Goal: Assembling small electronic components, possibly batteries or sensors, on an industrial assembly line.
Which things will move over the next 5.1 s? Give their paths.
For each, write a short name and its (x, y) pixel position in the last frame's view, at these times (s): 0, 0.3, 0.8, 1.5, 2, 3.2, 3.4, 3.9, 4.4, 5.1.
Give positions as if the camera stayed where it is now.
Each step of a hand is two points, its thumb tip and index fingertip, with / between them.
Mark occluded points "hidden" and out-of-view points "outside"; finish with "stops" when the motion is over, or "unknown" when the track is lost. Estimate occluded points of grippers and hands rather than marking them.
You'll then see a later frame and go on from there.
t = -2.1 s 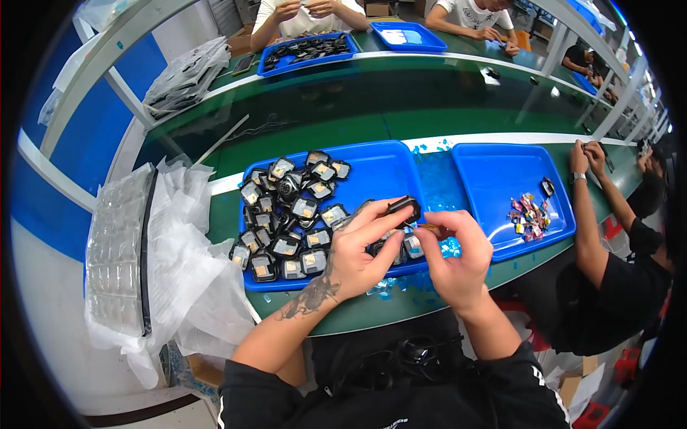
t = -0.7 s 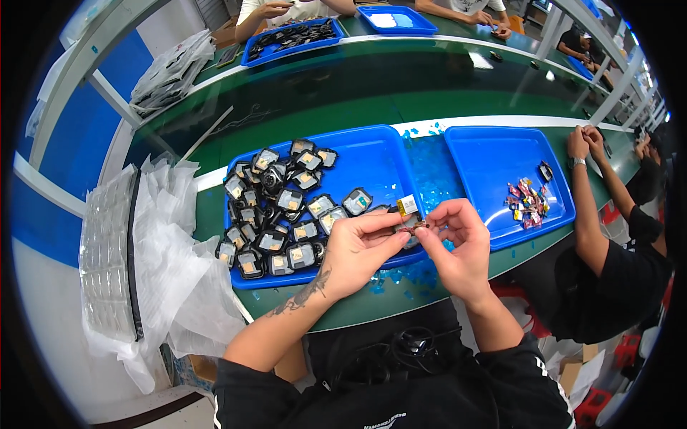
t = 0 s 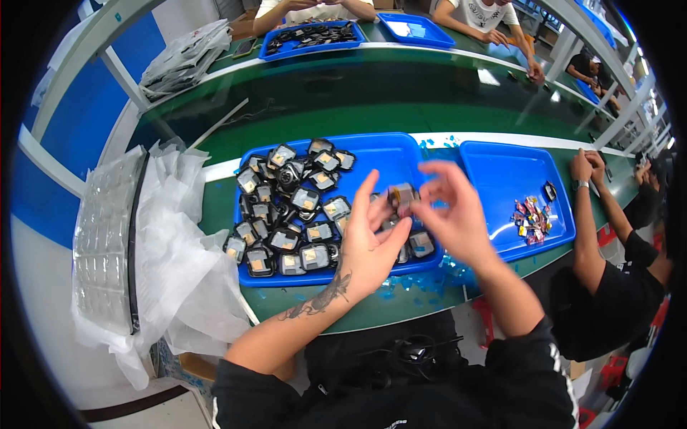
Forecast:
black watch casing with battery board: (401, 198) (410, 115) (431, 113) (431, 113) (431, 113) hidden hidden hidden hidden hidden
black watch casing: hidden hidden (367, 193) (391, 219) (390, 217) (409, 229) (411, 232) (408, 231) (419, 236) (406, 224)
red circuit board with battery: hidden hidden hidden (528, 207) (511, 210) (433, 238) (434, 239) (429, 244) (436, 256) (432, 259)
left hand: (403, 220)/(380, 175) (373, 213)/(364, 191) (373, 197)/(375, 181) (397, 225)/(403, 204) (397, 229)/(405, 223) (424, 250)/(428, 239) (426, 252)/(431, 240) (421, 248)/(425, 242) (425, 250)/(436, 248) (425, 249)/(429, 237)
right hand: (416, 201)/(423, 168) (405, 123)/(423, 107) (506, 130)/(504, 129) (533, 199)/(531, 201) (510, 221)/(513, 213) (445, 242)/(448, 236) (444, 248)/(447, 241) (456, 227)/(463, 224) (439, 244)/(437, 231) (444, 256)/(441, 246)

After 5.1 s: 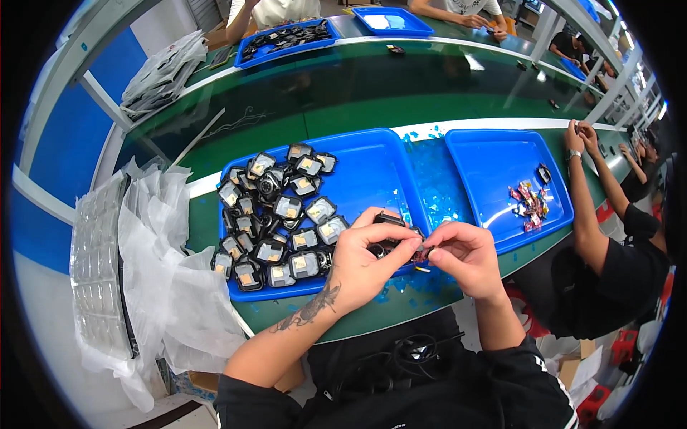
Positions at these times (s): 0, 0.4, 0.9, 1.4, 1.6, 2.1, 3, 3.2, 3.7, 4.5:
black watch casing: (390, 223) (393, 222) (405, 227) (413, 227) (409, 223) (419, 234) (418, 227) (419, 229) (417, 231) (416, 240)
red circuit board with battery: (421, 257) (433, 271) (415, 255) (413, 248) (442, 263) (448, 270) (418, 261) (417, 263) (407, 267) (428, 262)
left hand: (413, 248)/(416, 235) (396, 227)/(400, 194) (399, 231)/(406, 204) (402, 233)/(409, 212) (404, 238)/(409, 210) (410, 241)/(415, 219) (407, 247)/(413, 221) (409, 250)/(414, 223) (404, 242)/(412, 221) (409, 256)/(424, 241)
right hand: (434, 253)/(430, 243) (443, 264)/(440, 255) (419, 254)/(419, 242) (432, 262)/(418, 243) (453, 259)/(449, 234) (450, 259)/(454, 236) (423, 243)/(428, 235) (425, 244)/(431, 238) (423, 240)/(444, 231) (446, 257)/(442, 246)

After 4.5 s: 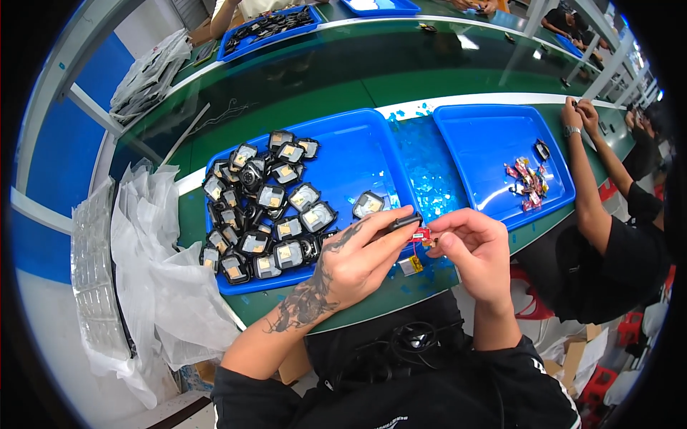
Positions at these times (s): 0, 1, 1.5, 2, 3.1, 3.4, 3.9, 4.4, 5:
black watch casing: (404, 223) (408, 222) (400, 211) (379, 209) (424, 81) stops
red circuit board with battery: (418, 247) (412, 216) (398, 211) (374, 210) (419, 78) stops
black watch casing: hidden hidden hidden hidden (300, 153) (328, 160) (360, 207) (367, 200) (385, 216)
red circuit board with battery: hidden hidden hidden hidden hidden hidden (518, 176) (456, 226) (410, 228)
left hand: (396, 241)/(410, 224) (405, 240)/(413, 223) (402, 234)/(385, 189) (392, 224)/(358, 174) (418, 259)/(437, 246) (316, 194)/(298, 166) (354, 197)/(368, 197) (399, 235)/(403, 212) (407, 240)/(408, 228)
right hand: (435, 241)/(430, 229) (421, 238)/(434, 218) (415, 229)/(436, 207) (404, 216)/(411, 176) (307, 167)/(308, 155) (339, 186)/(346, 180) (512, 199)/(515, 190) (474, 202)/(475, 195) (416, 224)/(418, 217)

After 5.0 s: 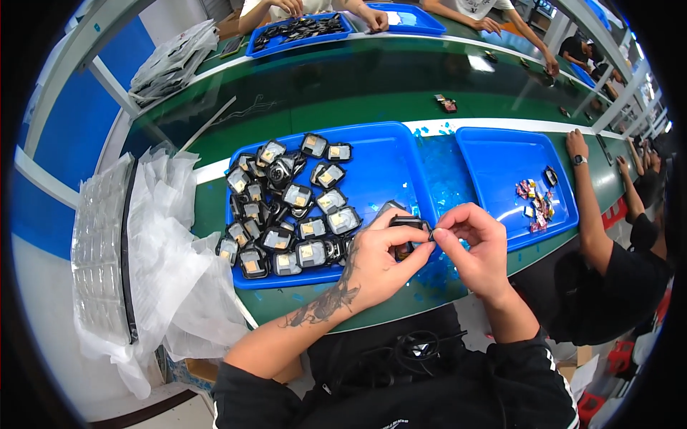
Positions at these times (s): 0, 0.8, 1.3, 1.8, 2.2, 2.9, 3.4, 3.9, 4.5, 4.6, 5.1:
black watch casing: (408, 224) (401, 215) (410, 216) (424, 213) (425, 214) (428, 221) (416, 208) (421, 228) (423, 230) (425, 233) (425, 237)
red circuit board with battery: (432, 237) (426, 245) (449, 218) (424, 237) (421, 247) (420, 254) (429, 242) (439, 254) (444, 255) (445, 259) (438, 254)
left hand: (427, 249)/(428, 237) (424, 237)/(426, 232) (415, 231)/(417, 199) (415, 237)/(422, 198) (415, 238)/(419, 196) (417, 241)/(422, 200) (408, 238)/(434, 219) (420, 247)/(435, 231) (426, 255)/(431, 244) (428, 258)/(434, 251) (425, 253)/(434, 224)
right hand: (437, 234)/(439, 228) (458, 220)/(455, 209) (464, 226)/(464, 215) (431, 230)/(436, 223) (431, 229)/(432, 220) (424, 231)/(447, 224) (439, 240)/(443, 226) (450, 240)/(448, 233) (453, 244)/(461, 233) (453, 248)/(461, 235) (437, 248)/(450, 222)

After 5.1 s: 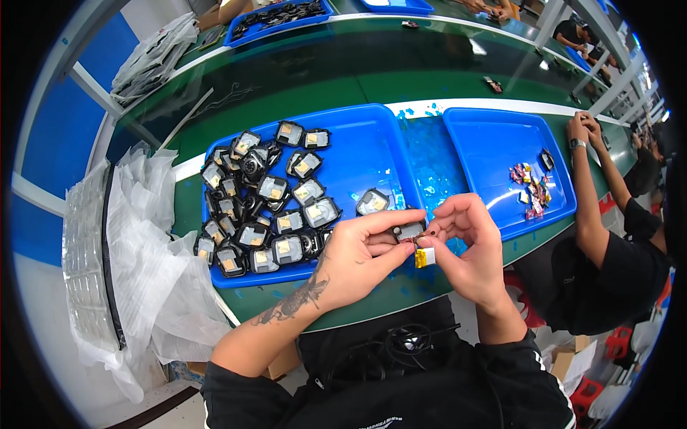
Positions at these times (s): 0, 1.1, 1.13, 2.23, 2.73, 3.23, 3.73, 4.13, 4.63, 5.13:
black watch casing: (408, 231) (393, 145) (390, 120) (454, 83) stops
red circuit board with battery: (423, 249) (408, 154) (405, 124) (454, 77) stops
black watch casing: hidden hidden hidden (332, 182) (340, 183) (348, 197) (386, 210) (386, 218) (391, 233) (394, 238)
red circuit board with battery: hidden hidden hidden hidden hidden (518, 175) (419, 231) (420, 245) stops
left hand: (409, 247)/(419, 215) (377, 214)/(363, 171) (364, 209)/(345, 164) (274, 187)/(251, 128) (349, 179)/(354, 167) (352, 203)/(347, 166) (419, 247)/(415, 226) (412, 252)/(408, 240) (410, 253)/(412, 241) (406, 248)/(410, 239)
right hand: (424, 241)/(437, 213) (408, 152)/(406, 118) (407, 126)/(403, 97) (336, 174)/(342, 165) (530, 171)/(531, 163) (519, 164)/(517, 159) (430, 231)/(427, 222) (430, 239)/(426, 238) (426, 241)/(425, 240) (430, 239)/(429, 236)

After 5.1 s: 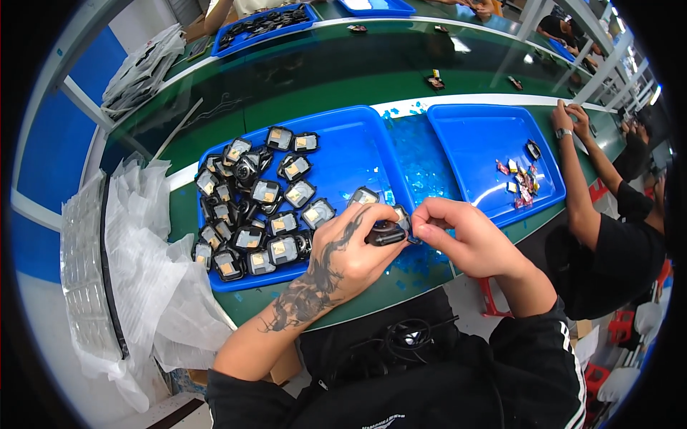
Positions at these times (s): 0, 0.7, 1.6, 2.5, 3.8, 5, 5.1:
black watch casing: (385, 233) (369, 206) (393, 198) (393, 201) (399, 218) stops
red circuit board with battery: (411, 239) (396, 220) (395, 227) (395, 233) (402, 239) (410, 213) (408, 211)
left hand: (398, 242)/(401, 232) (397, 231)/(394, 213) (386, 220)/(389, 184) (387, 226)/(389, 188) (390, 247)/(401, 230) (395, 235)/(403, 195) (396, 235)/(402, 192)
right hand: (420, 231)/(419, 228) (410, 214)/(404, 204) (402, 212)/(403, 203) (398, 214)/(403, 208) (433, 230)/(432, 224) (413, 224)/(422, 182) (411, 223)/(420, 181)

